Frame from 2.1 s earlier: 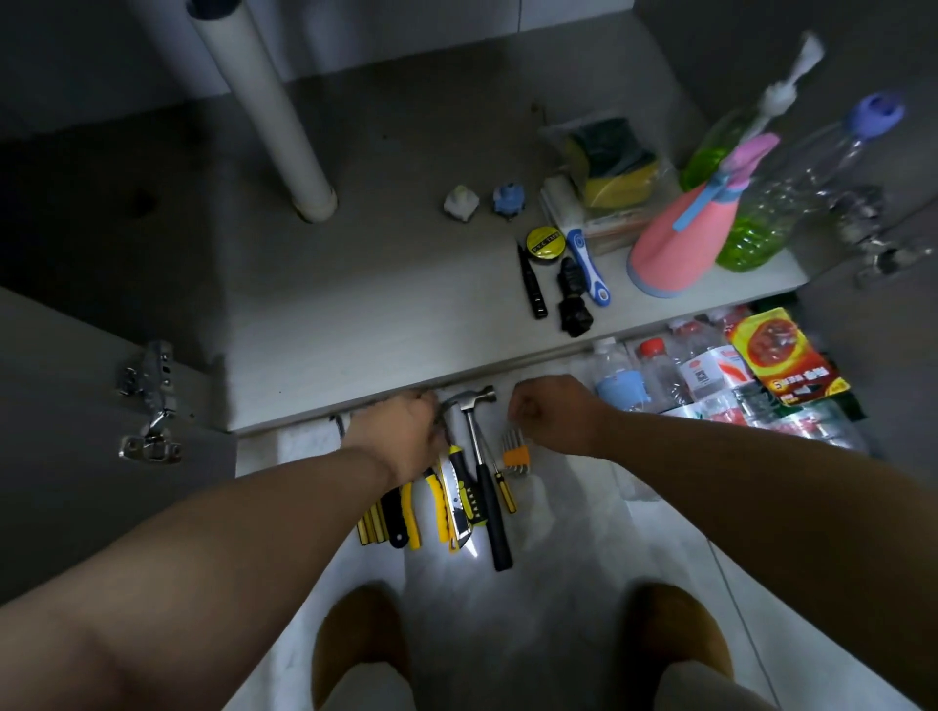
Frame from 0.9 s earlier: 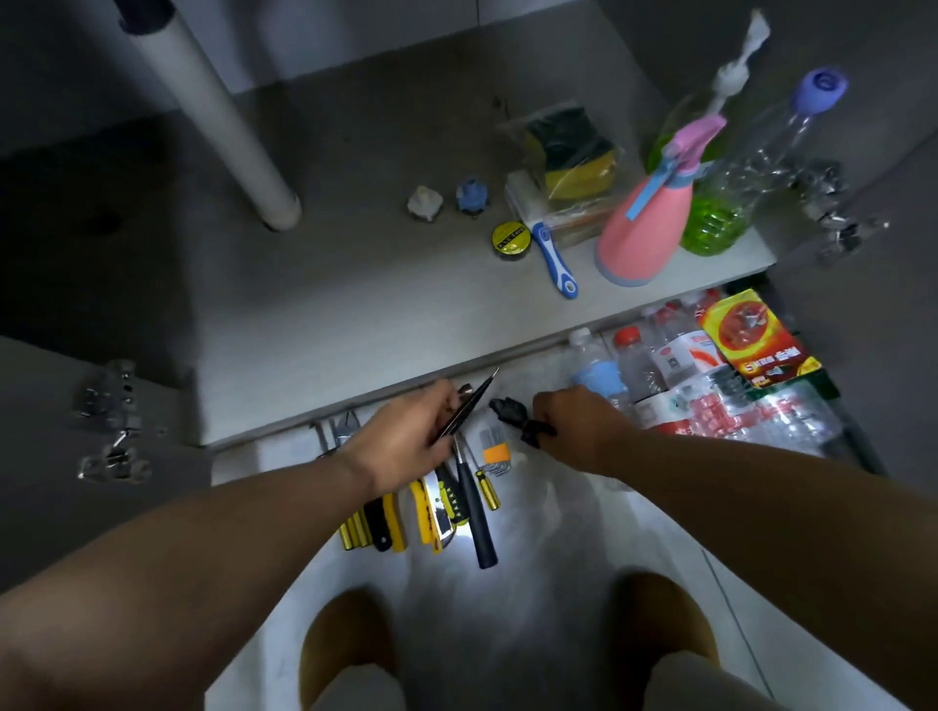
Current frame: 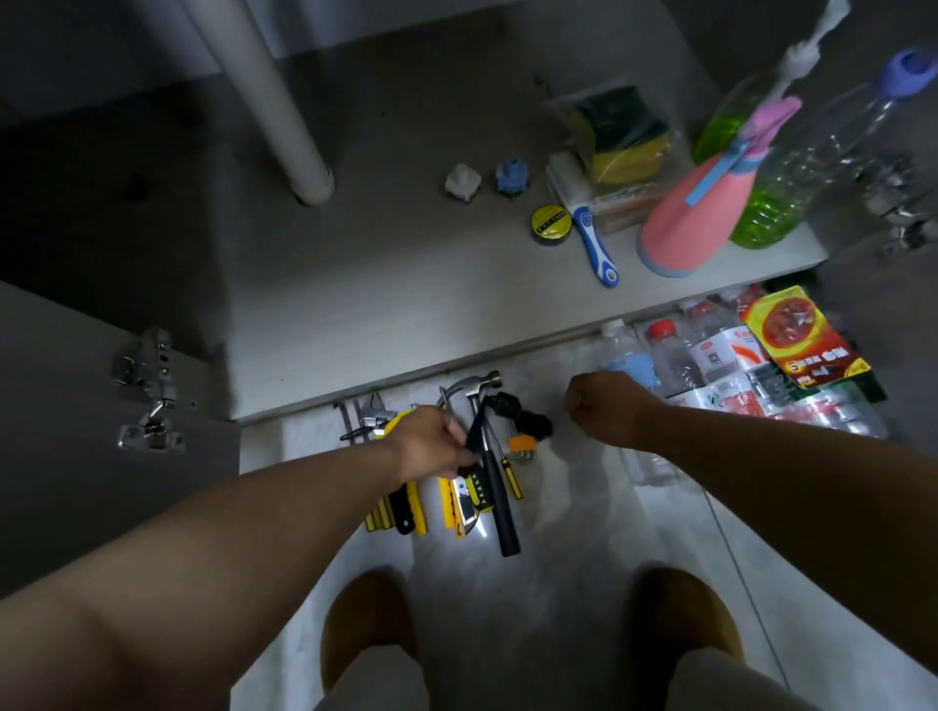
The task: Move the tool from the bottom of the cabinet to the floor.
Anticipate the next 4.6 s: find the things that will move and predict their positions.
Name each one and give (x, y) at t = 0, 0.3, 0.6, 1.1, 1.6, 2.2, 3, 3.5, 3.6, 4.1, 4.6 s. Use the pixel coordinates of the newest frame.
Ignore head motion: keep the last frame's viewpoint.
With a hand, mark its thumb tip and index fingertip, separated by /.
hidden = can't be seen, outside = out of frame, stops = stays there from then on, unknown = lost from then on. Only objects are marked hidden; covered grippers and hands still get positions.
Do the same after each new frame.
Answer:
black tester pen: (476, 430) (540, 461) (532, 468) (529, 476) stops
yellow-labelled tape roll: (551, 223) (551, 223) (551, 223) (551, 223) (551, 245) (527, 436) (571, 469) stops
blue and white scrub brush: (583, 218) (583, 218) (583, 218) (583, 218) (573, 230) (603, 433) (589, 405) (603, 413) stops
small white tape spool: (463, 182) (463, 182) (463, 182) (463, 182) (463, 182) (463, 182) (463, 182) (463, 182) (463, 182) (457, 213) (509, 367)
small blue tape spool: (511, 177) (511, 177) (511, 177) (511, 177) (511, 177) (511, 177) (511, 177) (511, 177) (511, 177) (506, 193) (556, 361)
left hand: (469, 459)/(465, 449) (548, 466)/(533, 468) (542, 477)/(527, 493) (537, 296)/(554, 266) (539, 266)/(544, 239) (536, 460)/(542, 408) (565, 465)/(576, 438) (484, 277)/(495, 237) (477, 261)/(492, 182) (455, 229)/(464, 207) (519, 388)/(525, 354)
right hand: (579, 406)/(574, 408) (593, 399)/(590, 403) (608, 398)/(604, 407) (591, 291)/(609, 265) (591, 284)/(608, 258) (599, 505)/(621, 465) (614, 443)/(618, 426) (551, 301)/(544, 283) (530, 267)/(521, 220) (509, 200)/(503, 175) (550, 383)/(550, 353)

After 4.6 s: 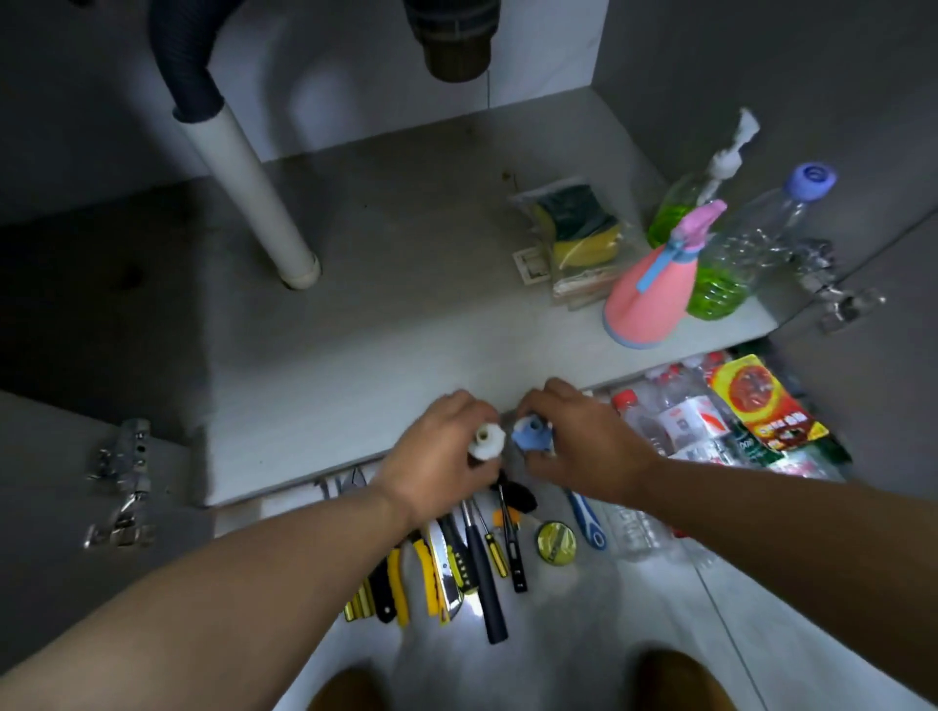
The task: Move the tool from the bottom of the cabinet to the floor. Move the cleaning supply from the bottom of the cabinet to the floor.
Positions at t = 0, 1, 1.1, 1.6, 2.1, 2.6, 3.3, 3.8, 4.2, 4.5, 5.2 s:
small white tape spool: (487, 441) (524, 458) stops
small blue tape spool: (532, 434) (543, 488) stops
pink spray bottle: (654, 290) (654, 290) (654, 290) (654, 290) (655, 294) (709, 438) (809, 584) (831, 571) stops
single sponge in clear bag: (576, 224) (576, 224) (576, 224) (576, 224) (576, 219) (619, 305) (664, 479) (745, 593) (791, 658) (793, 691) (798, 689)
left hand: (497, 462)/(501, 428) (503, 459)/(517, 447) (511, 458)/(522, 448) (562, 329)/(566, 308) (576, 245)/(531, 226) (573, 357)/(584, 329) (618, 468)/(622, 460) (677, 580)/(704, 574) (705, 645)/(735, 627) (654, 576)/(670, 572) (588, 307)/(549, 259)
right hand: (526, 457)/(525, 426) (555, 497)/(546, 471) (557, 494)/(550, 472) (641, 339)/(681, 310) (639, 283)/(671, 258) (749, 410)/(755, 386) (839, 587)/(879, 573) (886, 602)/(909, 609) (786, 654)/(791, 644) (846, 702)/outside (647, 304)/(651, 288)

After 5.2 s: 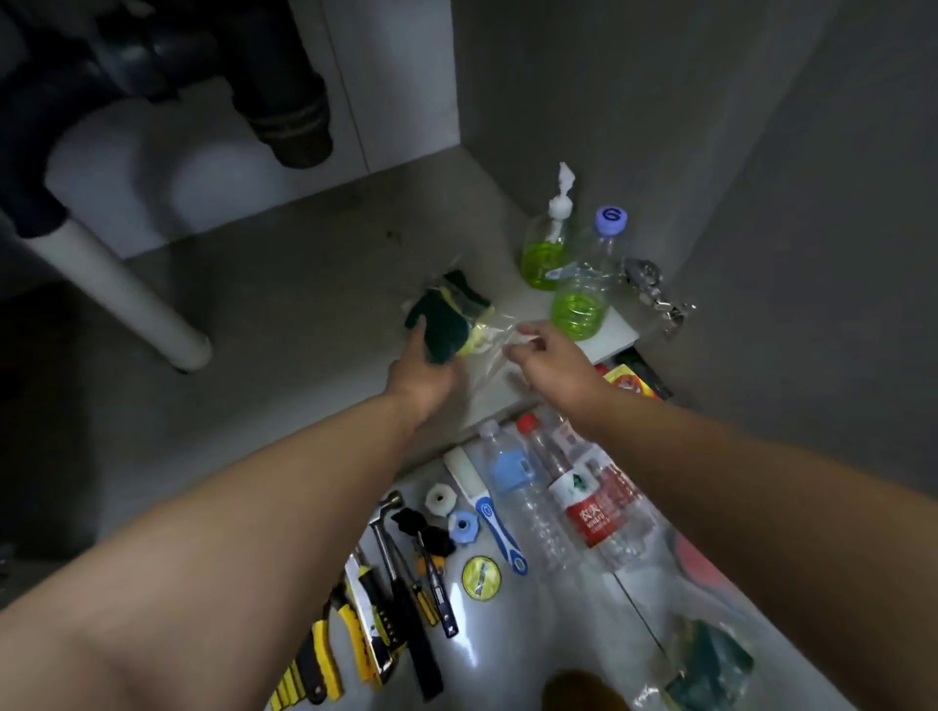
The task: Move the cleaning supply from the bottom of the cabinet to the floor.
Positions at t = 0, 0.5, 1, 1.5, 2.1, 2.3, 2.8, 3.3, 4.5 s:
clear bag of two sponges: (454, 320) (446, 327) (539, 511) (703, 666) (610, 592) (636, 601) (656, 603) (639, 624) (639, 624)
purple-capped bottle of green liquid: (591, 279) (591, 279) (591, 279) (591, 279) (591, 279) (591, 279) (591, 279) (591, 279) (457, 340)
left hand: (460, 350)/(422, 310) (439, 336)/(415, 344) (508, 529)/(497, 496) (670, 655)/(644, 614) (573, 595)/(561, 566) (604, 597)/(601, 572) (549, 556)/(559, 547) (499, 499)/(510, 489) (486, 367)/(441, 315)
right hand: (506, 340)/(512, 324) (469, 320)/(483, 331) (578, 540)/(580, 544) outside (641, 609)/(662, 623) (679, 598)/(664, 633) (658, 624)/(670, 641) (623, 532)/(630, 583) (486, 247)/(499, 273)

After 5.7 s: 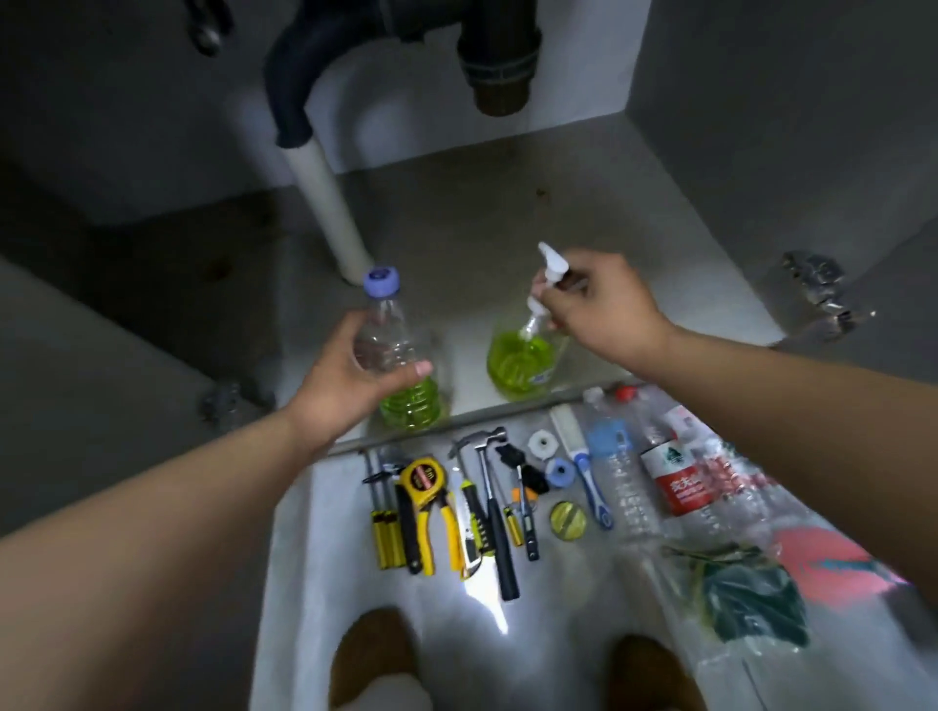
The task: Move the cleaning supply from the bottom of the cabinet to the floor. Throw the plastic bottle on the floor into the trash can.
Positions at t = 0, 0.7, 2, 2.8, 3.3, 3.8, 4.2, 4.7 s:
purple-capped bottle of green liquid: (397, 355) (307, 488) stops
pump bottle of green soap: (526, 349) (421, 509) (315, 567) hidden hidden (348, 552) (348, 552) hidden
blue-label plastic bottle: (617, 460) (617, 460) (617, 460) (617, 460) (617, 460) (613, 444) (612, 444) (681, 424)
white-and-red-label plastic bottle: (692, 430) (692, 430) (692, 430) (692, 430) (692, 430) (699, 426) (695, 429) (781, 410)
left hand: (432, 370)/(398, 325) (334, 494)/(291, 471) (345, 568)/(301, 553) (517, 455)/(508, 456) (638, 482)/(613, 478) (657, 502)/(586, 447) (662, 497)/(616, 482) (750, 525)/(709, 461)
right hand: (538, 287)/(541, 290) (408, 488)/(398, 483) (399, 537)/(389, 531) (564, 444)/(551, 434) (748, 480)/(740, 454) (704, 481)/(742, 462) (690, 495)/(738, 461) (809, 522)/(780, 456)

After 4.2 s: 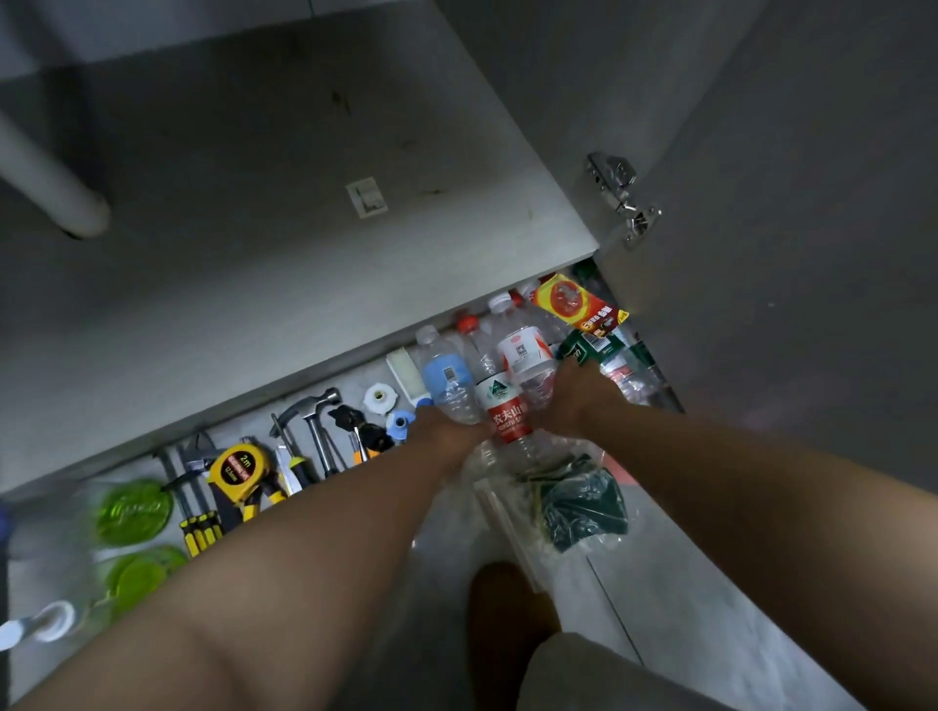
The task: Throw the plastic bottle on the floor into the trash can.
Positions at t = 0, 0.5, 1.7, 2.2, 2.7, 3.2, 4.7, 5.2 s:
blue-label plastic bottle: (450, 383) (483, 352) outside outside outside outside hidden hidden
white-and-red-label plastic bottle: (525, 352) (567, 323) outside outside outside stops
red-cap red-and-white-label bottle: (504, 406) (504, 406) (504, 406) (504, 406) (504, 406) (504, 406) (513, 401) (526, 397)
white-cap green-label bottle: (586, 349) (586, 349) (586, 349) (586, 349) (586, 349) (586, 349) (586, 349) (557, 351)
left hand: (499, 427)/(460, 420) (551, 452)/(517, 390) outside outside outside outside (537, 430)/(496, 401) (542, 395)/(521, 399)
right hand: (523, 419)/(565, 376) (598, 439)/(576, 372) outside outside outside outside (611, 395)/(630, 344) (537, 377)/(578, 346)

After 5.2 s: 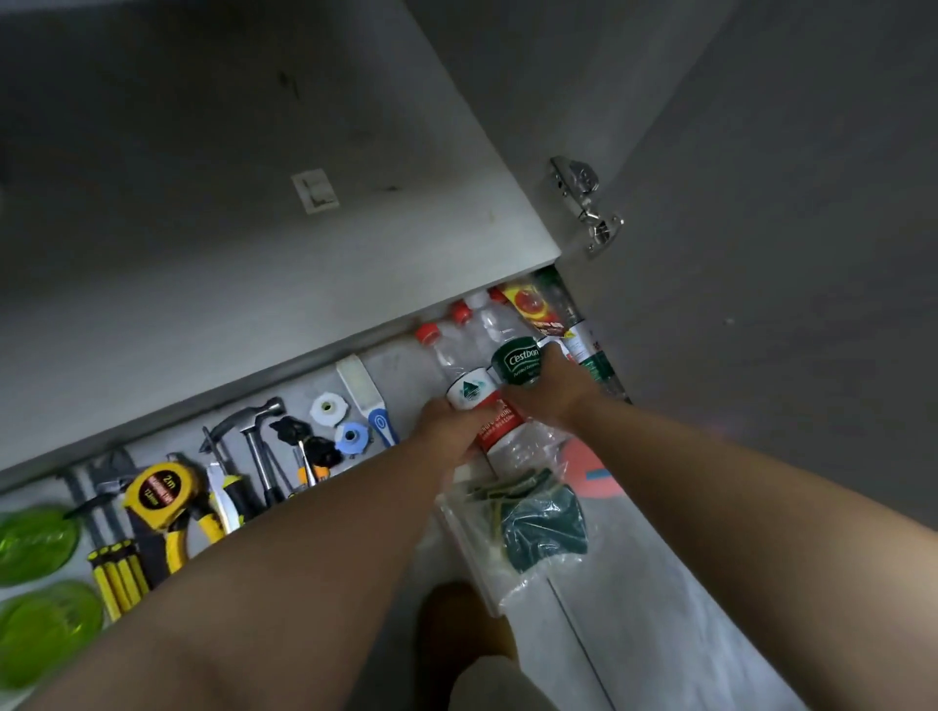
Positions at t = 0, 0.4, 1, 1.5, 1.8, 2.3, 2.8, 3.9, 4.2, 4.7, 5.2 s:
red-cap red-and-white-label bottle: (485, 408) (498, 454) outside outside outside outside hidden hidden hidden hidden hidden
white-cap green-label bottle: (517, 361) (536, 389) outside outside outside outside outside outside hidden hidden hidden
red-cap picture-label bottle: (478, 334) (478, 334) (478, 334) (478, 334) (478, 334) (478, 334) (478, 334) (478, 334) (478, 334) (512, 390) (446, 390)
red-cap picture-label bottle: (545, 343) (545, 343) (545, 343) (545, 343) (545, 343) (545, 343) (545, 343) (545, 343) (545, 343) (539, 355) (490, 382)
left hand: (502, 408)/(480, 411) (516, 452)/(499, 448) outside outside outside outside outside outside/(910, 695) (499, 474)/(502, 468) (525, 412)/(484, 386) (477, 388)/(453, 399)
right hand: (497, 389)/(539, 356) (522, 422)/(534, 399) outside outside outside outside outside outside (705, 521)/(671, 497) (533, 379)/(551, 364) (472, 387)/(497, 385)

